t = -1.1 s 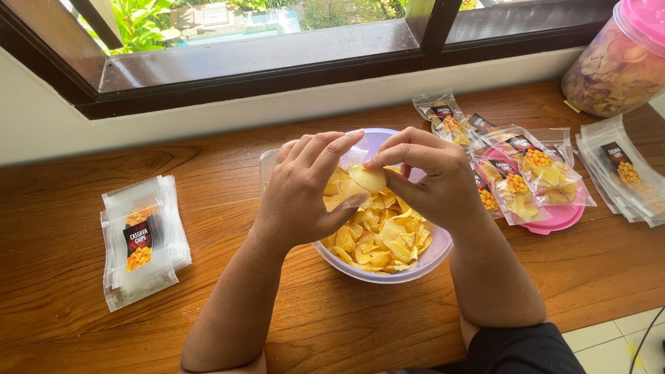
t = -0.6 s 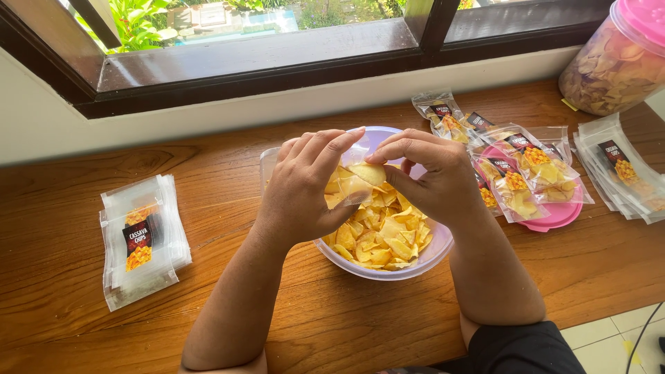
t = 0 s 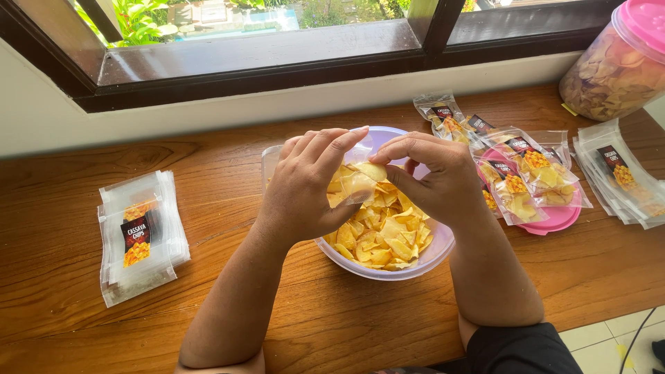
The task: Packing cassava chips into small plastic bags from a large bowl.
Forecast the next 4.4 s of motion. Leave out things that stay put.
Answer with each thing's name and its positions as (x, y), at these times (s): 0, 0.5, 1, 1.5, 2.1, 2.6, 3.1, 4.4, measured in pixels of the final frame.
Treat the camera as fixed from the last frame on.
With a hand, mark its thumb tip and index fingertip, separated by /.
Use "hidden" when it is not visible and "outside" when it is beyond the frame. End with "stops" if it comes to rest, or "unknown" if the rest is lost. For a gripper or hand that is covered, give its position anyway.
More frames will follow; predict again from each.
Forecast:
large yellow cassava chip: (366, 173) (367, 172) (367, 172) (368, 171) (368, 172) (381, 161) (393, 148) (387, 158)
right hand: (383, 167)/(374, 161) (381, 169)/(375, 162) (379, 170)/(374, 163) (378, 170)/(373, 163) (379, 166)/(374, 161) (395, 148)/(383, 144) (413, 134)/(405, 113) (398, 141)/(388, 131)

